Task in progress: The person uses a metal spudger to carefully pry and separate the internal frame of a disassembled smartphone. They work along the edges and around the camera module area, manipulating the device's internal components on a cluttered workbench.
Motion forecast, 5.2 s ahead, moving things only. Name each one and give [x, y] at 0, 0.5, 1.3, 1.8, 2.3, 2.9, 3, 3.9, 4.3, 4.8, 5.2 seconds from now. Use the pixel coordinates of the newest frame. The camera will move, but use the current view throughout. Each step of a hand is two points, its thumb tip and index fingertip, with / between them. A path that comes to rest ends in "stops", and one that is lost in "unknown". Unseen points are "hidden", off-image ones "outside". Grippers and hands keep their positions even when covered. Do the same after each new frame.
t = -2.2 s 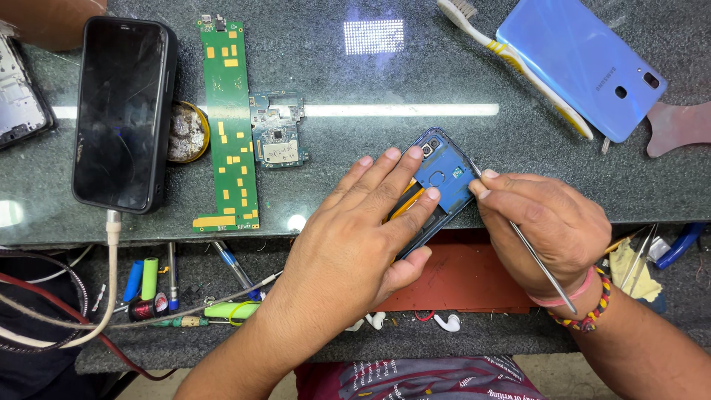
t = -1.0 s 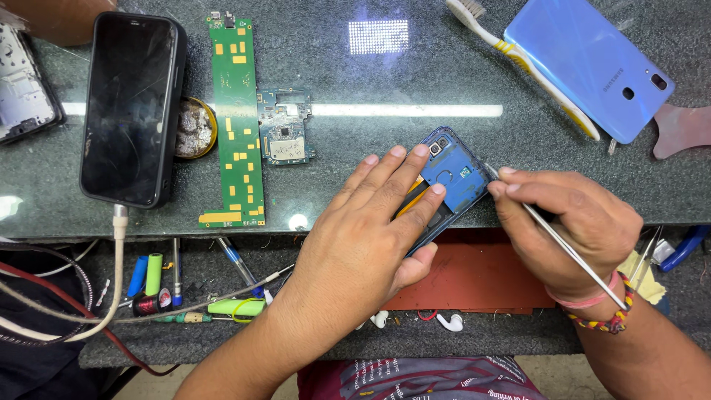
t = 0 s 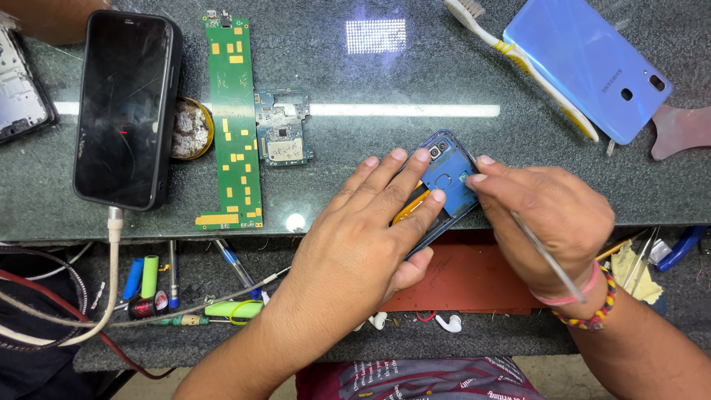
metal tweezers (prying tool): [529, 234] [530, 194] [531, 190] [581, 243] [576, 249] [554, 242] [551, 241] [553, 250] [555, 257] stops
right hand: [477, 185]/[481, 180] [477, 170]/[488, 150] [483, 163]/[488, 156] [518, 209]/[545, 212] [514, 205]/[549, 220] [502, 205]/[533, 217] [502, 205]/[531, 216] [502, 201]/[532, 218] stops

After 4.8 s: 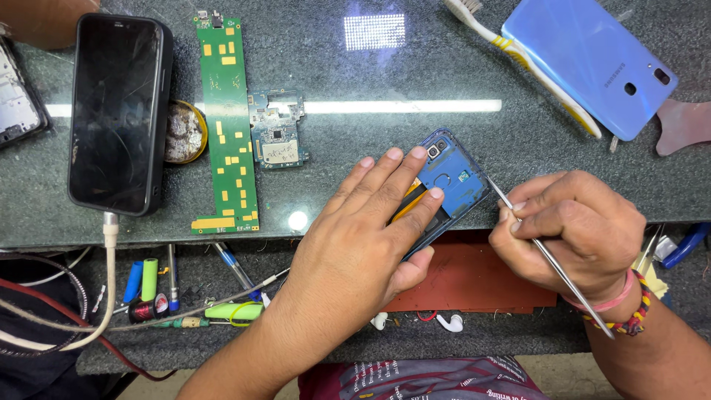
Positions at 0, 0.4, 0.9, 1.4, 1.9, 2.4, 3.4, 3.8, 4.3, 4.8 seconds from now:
metal tweezers (prying tool): [550, 258] [554, 256] [530, 233] [508, 224] [506, 216] [520, 221] [494, 193] [574, 205] [534, 249] [554, 223]
left hand: [428, 257]/[436, 194] [430, 259]/[437, 195] [426, 261]/[436, 197] [426, 262]/[435, 197] [425, 264]/[436, 197] [428, 260]/[437, 195] [425, 268]/[441, 206] [426, 266]/[438, 201] [427, 229]/[432, 196] [429, 230]/[412, 202]
right hand: [495, 205]/[523, 223] [497, 204]/[526, 222] [484, 199]/[510, 207] [467, 191]/[489, 200] [464, 176]/[474, 181] [473, 179]/[493, 186] [468, 159]/[459, 150] [489, 166]/[527, 166] [468, 233]/[498, 238] [487, 191]/[513, 193]

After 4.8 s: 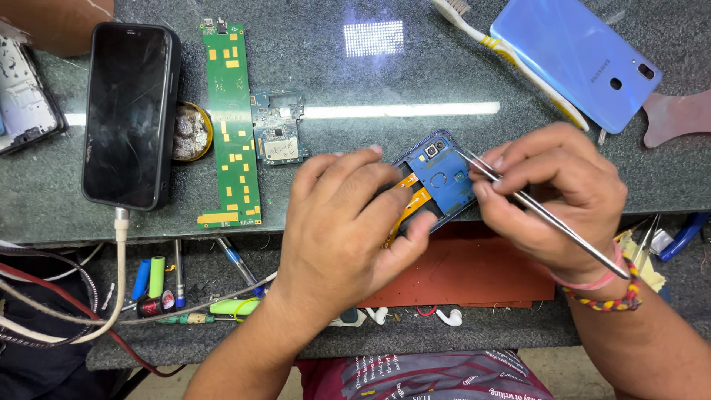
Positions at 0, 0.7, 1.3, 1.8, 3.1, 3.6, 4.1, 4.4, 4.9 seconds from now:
metal tweezers (prying tool): [543, 212] [532, 205] [507, 208] [530, 215] [496, 183] [563, 191] [539, 224] [523, 230] [521, 233]
left hand: [424, 222]/[407, 195] [432, 252]/[426, 189] [430, 249]/[426, 189] [430, 247]/[423, 184] [431, 255]/[429, 192] [427, 255]/[427, 195] [418, 242]/[423, 187] [418, 240]/[424, 185] [421, 238]/[433, 186]
right hand: [479, 184]/[504, 185] [475, 169]/[499, 175] [460, 170]/[477, 177] [475, 170]/[501, 179] [450, 147]/[458, 131] [531, 138]/[516, 128] [494, 189]/[513, 187] [478, 202]/[505, 206] [482, 208]/[504, 211]

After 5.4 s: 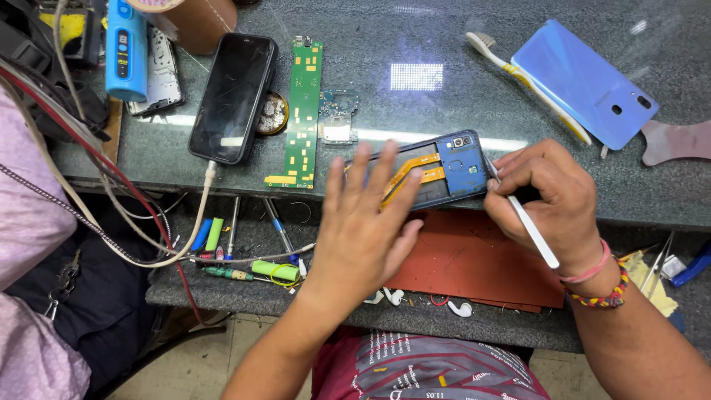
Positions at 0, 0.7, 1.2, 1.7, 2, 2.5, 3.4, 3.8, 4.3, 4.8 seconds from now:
opened blue smartphone with orange flex cables: [416, 176] [412, 174] [408, 178] [406, 169] [408, 166] [409, 161] [411, 157] [414, 161] [418, 161] [421, 162]
metal tweezers (prying tool): [519, 210] [517, 207] [514, 210] [516, 198] [519, 196] [523, 194] [534, 187] [530, 194] [520, 193] [534, 187]
left hand: [414, 228]/[415, 173] [360, 216]/[358, 191] [367, 220]/[357, 191] [468, 231]/[457, 162] [453, 228]/[456, 160] [448, 196]/[459, 154] [449, 192]/[458, 153] [452, 196]/[463, 157] [457, 197]/[471, 159] [458, 199]/[475, 162]
right hand: [488, 187]/[504, 188] [489, 186]/[505, 187] [484, 186]/[499, 188] [488, 175]/[498, 175] [486, 167]/[498, 168] [491, 166]/[506, 168] [501, 168]/[517, 166] [501, 168]/[514, 165] [494, 167]/[507, 163] [501, 161]/[510, 160]

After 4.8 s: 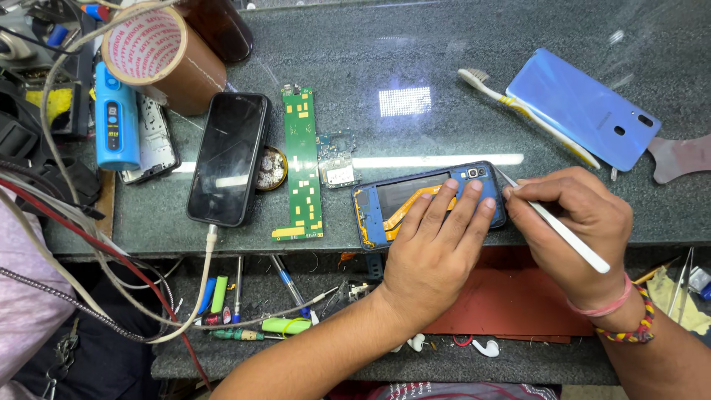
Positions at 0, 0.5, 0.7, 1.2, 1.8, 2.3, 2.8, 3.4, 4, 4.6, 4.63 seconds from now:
metal tweezers (prying tool): [551, 220] [570, 190] [575, 186] [584, 198] [575, 205] [550, 205] [502, 189] [539, 197] [589, 229] [585, 241] [584, 242]
small blue phone motherboard: [337, 160] [337, 160] [337, 160] [343, 149] stops
left hand: [474, 239]/[486, 200] [476, 241]/[485, 201] [474, 251]/[484, 206] [478, 250]/[483, 205] [487, 253]/[485, 211] [495, 259]/[492, 224] [496, 261]/[492, 226] [494, 261]/[491, 224] [486, 252]/[482, 212] stops
right hand: [512, 196]/[521, 194] [521, 182]/[523, 175] [523, 180]/[526, 175] [527, 182]/[535, 178] [520, 186]/[531, 182] [515, 196]/[513, 183] [510, 199]/[525, 185] [519, 203]/[532, 190] [531, 215]/[551, 217] [522, 221]/[547, 224] [522, 220]/[547, 223]

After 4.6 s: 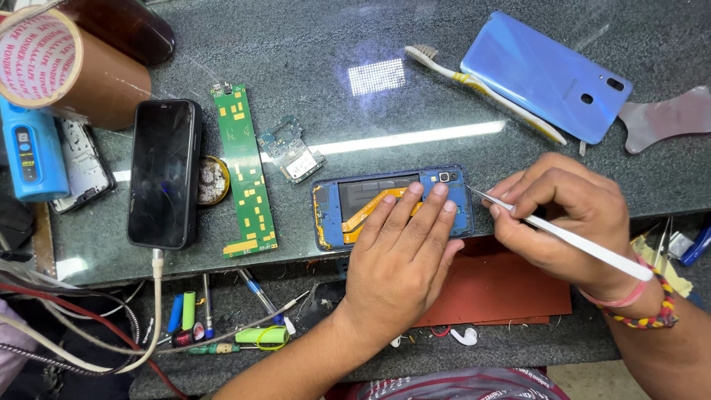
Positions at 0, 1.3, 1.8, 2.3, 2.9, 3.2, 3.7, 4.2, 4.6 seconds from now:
opened blue smartphone with orange flex cables: [391, 208] [391, 209] [390, 210] [390, 207] [410, 196] stops
metal tweezers (prying tool): [559, 232] [555, 224] [561, 230] [579, 234] [563, 232] [557, 227] [539, 223] [523, 239] [516, 246]
small blue phone motherboard: [290, 150] [290, 150] [290, 150] [288, 158] [299, 163] [301, 173] stops
left hand: [456, 247]/[448, 205] [455, 249]/[448, 205] [450, 249]/[435, 207] [407, 246]/[372, 184] [406, 261]/[378, 193] [395, 269]/[379, 211] [410, 268]/[381, 209] [407, 255]/[385, 214] [405, 253]/[383, 214]
right hand: [494, 210]/[519, 214] [490, 199]/[516, 205] [496, 204]/[514, 205] [507, 217]/[525, 218] [501, 224]/[516, 215] [503, 228]/[522, 226] [488, 237]/[508, 234] [473, 244]/[492, 246] [473, 251]/[484, 252]

